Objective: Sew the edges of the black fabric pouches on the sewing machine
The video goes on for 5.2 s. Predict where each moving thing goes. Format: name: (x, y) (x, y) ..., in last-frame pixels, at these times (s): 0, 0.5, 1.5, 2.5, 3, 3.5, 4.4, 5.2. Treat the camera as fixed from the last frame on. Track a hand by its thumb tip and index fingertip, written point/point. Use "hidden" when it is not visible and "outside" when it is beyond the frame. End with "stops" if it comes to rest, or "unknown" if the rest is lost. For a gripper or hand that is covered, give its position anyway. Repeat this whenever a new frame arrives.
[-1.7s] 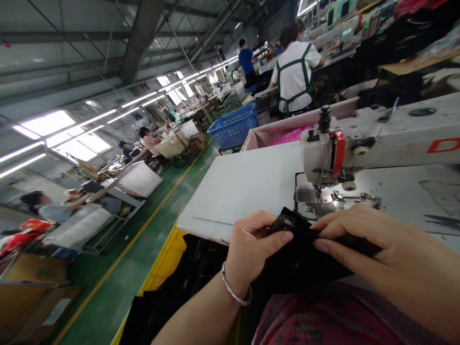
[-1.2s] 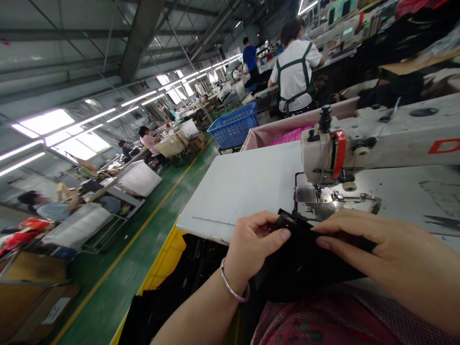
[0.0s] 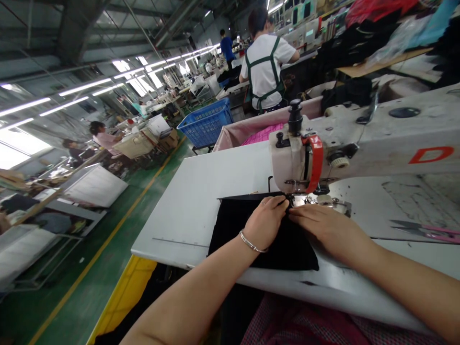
black fabric zipper pouch: (259, 233) (258, 228) (260, 228) (259, 222) (258, 222) (260, 224) (258, 212) (259, 210)
left hand: (286, 210)/(293, 203) (289, 212)/(296, 207) (305, 278)/(300, 223) (277, 240)/(286, 229) (275, 238)/(282, 227) (289, 258)/(301, 247) (296, 247)/(305, 237) (301, 256)/(308, 254)
right hand: (307, 221)/(289, 217) (310, 225)/(294, 220) (341, 233)/(310, 223) (310, 264)/(306, 255) (315, 262)/(314, 269) (330, 282)/(311, 275) (326, 266)/(309, 266) (321, 268)/(314, 265)

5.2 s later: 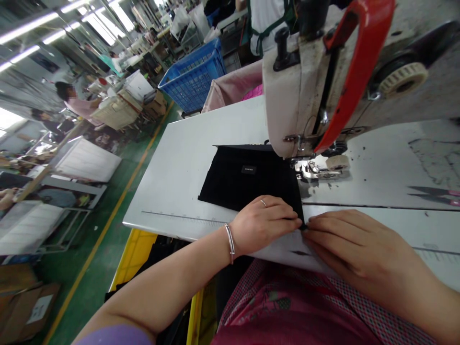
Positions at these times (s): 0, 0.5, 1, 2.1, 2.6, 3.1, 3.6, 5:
black fabric zipper pouch: (250, 181) (249, 170) (249, 151) (240, 163) (268, 248) (264, 231) (261, 226) (263, 231)
left hand: (295, 230)/(302, 227) (285, 209)/(293, 208) (281, 179)/(291, 181) (270, 172)/(278, 160) (289, 201)/(293, 186) (274, 204)/(285, 182) (222, 221)/(230, 199) (292, 303)/(302, 296)
right hand: (316, 242)/(308, 239) (309, 226)/(298, 216) (303, 196)/(296, 183) (321, 186)/(318, 180) (311, 203)/(297, 196) (307, 206)/(303, 204) (292, 228)/(296, 198) (302, 311)/(294, 306)

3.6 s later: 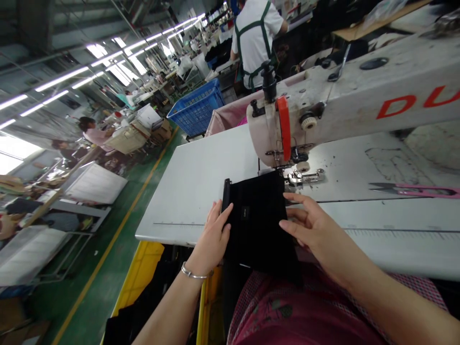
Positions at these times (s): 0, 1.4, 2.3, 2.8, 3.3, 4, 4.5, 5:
black fabric zipper pouch: (259, 223) (261, 228) (260, 229) (258, 205) (257, 184) (254, 165) (252, 152) (252, 152)
left hand: (227, 223)/(233, 205) (288, 285)/(296, 279) (295, 286)/(293, 290) (288, 259)/(292, 258) (284, 234)/(289, 230) (277, 198)/(285, 197) (270, 179)/(281, 178) (269, 177)/(277, 173)
right hand: (280, 218)/(285, 198) (297, 289)/(292, 294) unknown

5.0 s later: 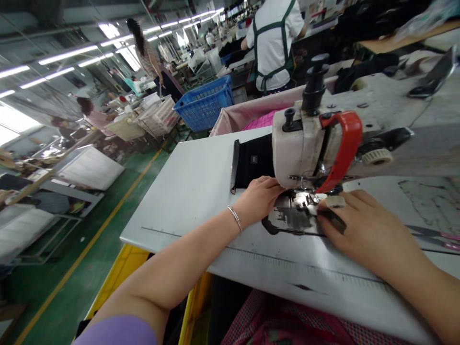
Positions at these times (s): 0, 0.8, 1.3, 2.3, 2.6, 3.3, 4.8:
black fabric zipper pouch: (263, 163) (265, 252) (258, 237) (255, 204) (256, 197) (257, 194) (256, 183)
left hand: (279, 195)/(289, 191) (280, 219)/(298, 212) (309, 281)/(314, 254) (295, 240)/(299, 224) (295, 226)/(298, 213) (295, 223)/(299, 223) (294, 203)/(294, 203)
right hand: (323, 216)/(322, 210) (321, 239)/(301, 230) unknown

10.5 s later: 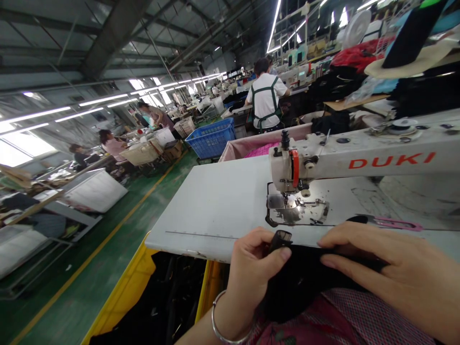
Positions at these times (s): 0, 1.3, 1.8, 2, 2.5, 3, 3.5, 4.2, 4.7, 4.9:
black fabric zipper pouch: (309, 280) (253, 218) (260, 221) (259, 220) (259, 219) (260, 216) (261, 216) (259, 216) (258, 210) (259, 208)
left hand: (294, 250)/(287, 250) (276, 195)/(274, 191) (282, 209)/(288, 204) (280, 209)/(287, 202) (280, 208)/(286, 202) (300, 258)/(298, 226) (281, 227)/(287, 221) (292, 242)/(295, 237) (287, 231)/(292, 228) (287, 232)/(294, 229)
right hand: (327, 258)/(323, 248) (285, 217)/(275, 218) (300, 226)/(286, 222) (298, 226)/(283, 222) (299, 224)/(285, 222) (331, 226)/(305, 216) (305, 248)/(302, 242) (307, 249)/(297, 252) (302, 241)/(296, 241) (306, 244)/(296, 245)

